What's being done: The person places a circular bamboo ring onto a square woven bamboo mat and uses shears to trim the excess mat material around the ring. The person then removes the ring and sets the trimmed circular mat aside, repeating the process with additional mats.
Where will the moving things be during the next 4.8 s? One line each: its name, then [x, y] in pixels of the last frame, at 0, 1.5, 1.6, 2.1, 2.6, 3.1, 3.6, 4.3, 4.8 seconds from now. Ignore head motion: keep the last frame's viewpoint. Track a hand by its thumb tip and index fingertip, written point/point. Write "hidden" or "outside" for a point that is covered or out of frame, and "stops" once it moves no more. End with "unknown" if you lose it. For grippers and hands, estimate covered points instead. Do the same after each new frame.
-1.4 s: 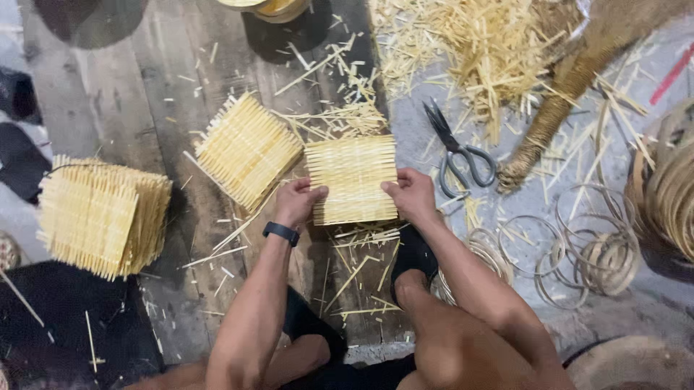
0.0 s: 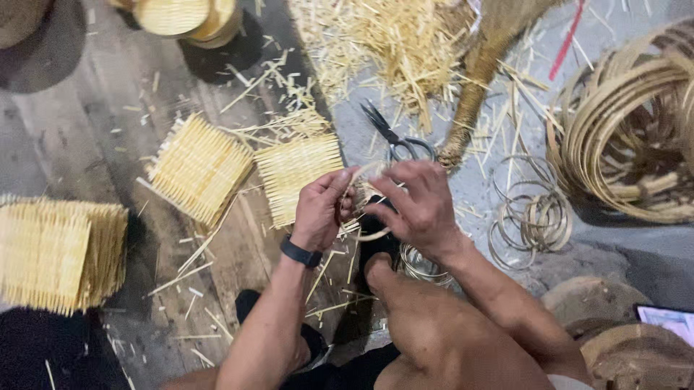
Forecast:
thin bamboo ring: [367, 202] [319, 220] [317, 218] [308, 179] stops
left hand: [344, 175]/[356, 169] [268, 175]/[265, 199] [269, 174]/[267, 192] [268, 175]/[267, 178] [284, 185]/[277, 180] [288, 185]/[280, 182] [291, 186]/[285, 184] [286, 181]/[283, 181] [306, 157]/[303, 148]
right hand: [370, 210]/[376, 187] [330, 168]/[341, 207] [329, 175]/[355, 209] [338, 175]/[343, 166] [337, 167]/[342, 161] [337, 166]/[341, 162] [341, 167]/[344, 163] [341, 166]/[345, 163] [315, 203]/[317, 220]

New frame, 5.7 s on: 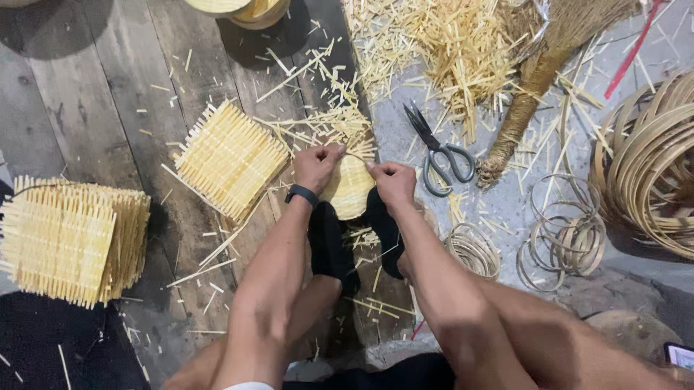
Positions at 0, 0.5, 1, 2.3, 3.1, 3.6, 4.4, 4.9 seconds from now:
woven bamboo mat: [346, 182] [337, 184] [342, 195] [343, 195] [352, 194] [358, 200] [355, 199] [352, 198]
large metal shears: [436, 149] [436, 149] [436, 149] [405, 218] [415, 187] stops
round wooden mold with knob: hidden hidden [337, 188] [343, 193] [354, 194] [360, 200] [355, 200] [353, 200]
left hand: [342, 148]/[334, 157] [335, 167]/[324, 153] [344, 225]/[337, 215] [357, 213]/[338, 183] [370, 209]/[339, 184] [363, 216]/[359, 185] [367, 220]/[372, 190] [371, 211]/[337, 182]
right hand: [368, 165]/[373, 174] [415, 136]/[420, 149] [468, 188]/[471, 183] [392, 237]/[403, 236] [423, 198]/[434, 184] [421, 198]/[437, 180] [427, 191]/[436, 176] [422, 197]/[433, 180]

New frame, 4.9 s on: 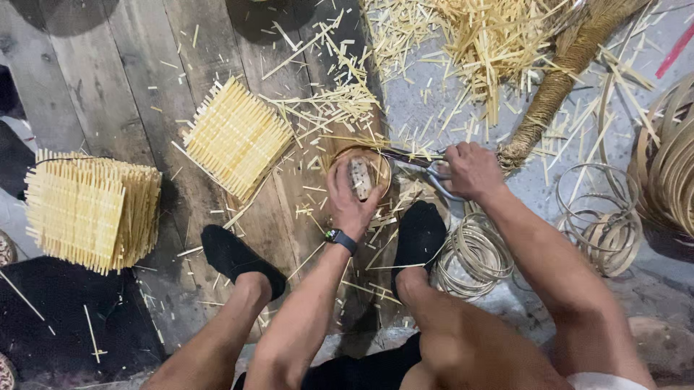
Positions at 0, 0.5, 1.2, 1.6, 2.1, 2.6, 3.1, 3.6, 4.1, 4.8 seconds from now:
woven bamboo mat: [360, 173] [362, 171] hidden hidden hidden hidden hidden [376, 182] [335, 172] outside
thin bamboo ring: hidden hidden hidden hidden [373, 180] [376, 189] [367, 171] [376, 181] [336, 171] hidden
large metal shears: [425, 164] [418, 164] [424, 162] [425, 159] [469, 136] stops
round wooden mold with knob: [361, 175] [362, 173] [362, 172] [367, 172] [375, 186] [376, 191] [367, 171] [385, 186] [386, 192] [365, 199]
left hand: [379, 187]/[344, 155] [367, 187]/[355, 157] [381, 191]/[377, 161] [377, 198]/[391, 173] [355, 161]/[352, 158] [358, 160]/[357, 160] [349, 188]/[352, 189] [367, 176]/[362, 171] [321, 136]/[321, 141] [344, 179]/[352, 181]
right hand: [441, 175]/[455, 157] [426, 178]/[449, 158] [442, 172]/[451, 156] [443, 169]/[455, 158] [425, 173]/[440, 152] [395, 171]/[399, 173] [396, 177]/[395, 182] [378, 194]/[392, 177] [401, 197]/[396, 184] [397, 185]/[377, 181]

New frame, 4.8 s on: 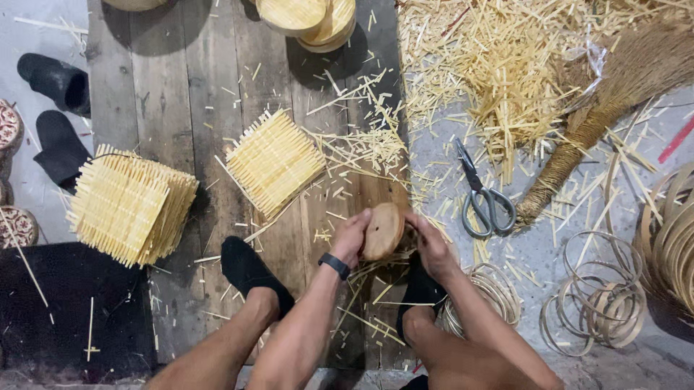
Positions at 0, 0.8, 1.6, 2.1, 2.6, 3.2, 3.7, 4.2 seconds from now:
woven bamboo mat: [274, 163] [274, 152] [369, 212] [363, 212] [391, 197] stops
thin bamboo ring: hidden hidden hidden hidden hidden [430, 315] [413, 349] [398, 303]
left hand: [366, 212]/[374, 215] [257, 165]/[253, 150] [345, 216]/[339, 210] [342, 218]/[328, 206] [349, 192]/[340, 183] [382, 243]/[395, 235] [354, 233]/[365, 291] [352, 219]/[359, 268]
right hand: [418, 221]/[399, 216] [411, 224]/[402, 225] [393, 219]/[399, 211] [527, 222]/[541, 217] [554, 266]/[550, 258] [424, 309]/[440, 258] [376, 314]/[379, 297] [368, 289]/[373, 279]

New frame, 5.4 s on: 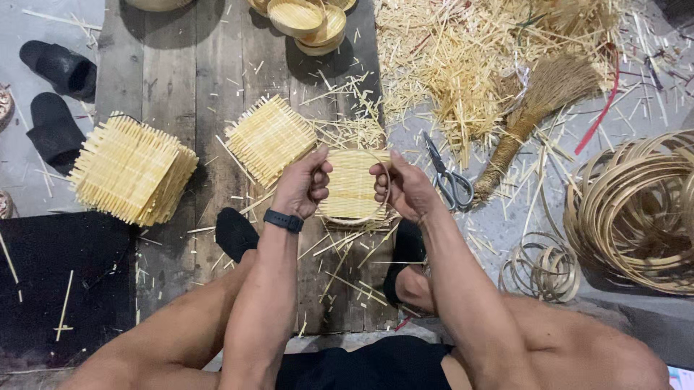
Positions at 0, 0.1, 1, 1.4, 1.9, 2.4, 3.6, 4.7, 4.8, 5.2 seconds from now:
round wooden mold with knob: [349, 221] [349, 221] hidden hidden hidden hidden hidden hidden hidden [352, 192]
woven bamboo mat: [354, 185] [354, 185] [354, 185] [354, 185] [354, 185] [354, 185] [357, 202] [342, 208] [351, 200] [362, 189]
thin bamboo ring: [355, 186] [350, 186] [352, 188] [350, 190] [352, 194] [351, 195] [349, 208] [335, 212] [341, 204] hidden
left hand: [322, 148]/[322, 165] [317, 150]/[317, 162] [326, 187]/[320, 182] [326, 191]/[320, 187] [328, 193]/[323, 190] [327, 188]/[322, 188] [347, 179]/[349, 176] [332, 192]/[330, 179] [338, 188]/[336, 173] [353, 219]/[354, 211]
right hand: [392, 151]/[375, 174] [390, 158]/[371, 174] [377, 183]/[382, 178] [376, 182]/[378, 177] [377, 184]/[380, 180] [375, 190]/[379, 184] [349, 233]/[349, 229] [370, 180]/[366, 190] [384, 164]/[384, 171] [478, 175]/[477, 175]

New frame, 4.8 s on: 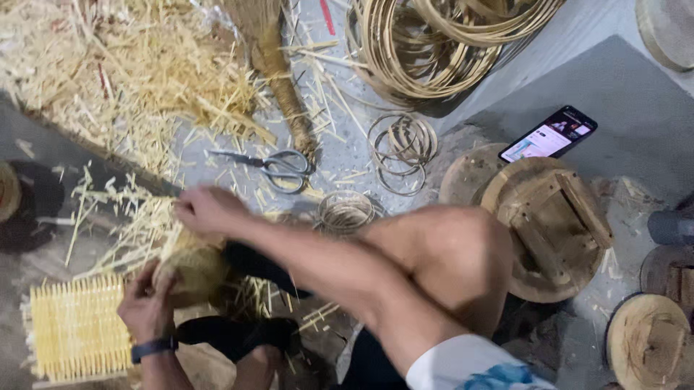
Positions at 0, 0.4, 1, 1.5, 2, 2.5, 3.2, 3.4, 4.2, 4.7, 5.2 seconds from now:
large metal shears: [266, 165] [266, 165] [266, 154] [264, 181] [256, 175] [253, 183] [258, 175] [249, 184] [240, 187] stops
round wooden mold with knob: hidden [191, 257] [182, 231] [192, 228] [197, 227] [200, 227] [209, 225] [211, 224] [210, 229] [207, 229] [202, 232]
woven bamboo mat: [195, 271] [195, 247] [178, 227] [189, 222] [197, 223] [198, 225] [203, 226] [206, 224] [205, 227] stops
left hand: [173, 271]/[157, 259] [220, 277]/[210, 273] [195, 238]/[168, 228] [215, 229]/[166, 226] [224, 233]/[177, 219] [224, 228]/[172, 223] [223, 231]/[183, 222] [224, 233]/[189, 216] [215, 244]/[203, 212] [231, 235]/[187, 221] [225, 236]/[178, 225]
right hand: [180, 214]/[190, 216] [270, 129]/[270, 127] [286, 175]/[286, 163] [272, 195]/[276, 174] [272, 173]/[273, 161] [273, 179]/[271, 166] [273, 181]/[278, 157] [269, 183]/[268, 164] [258, 188]/[258, 166] [262, 186]/[264, 169] [260, 190]/[262, 170]

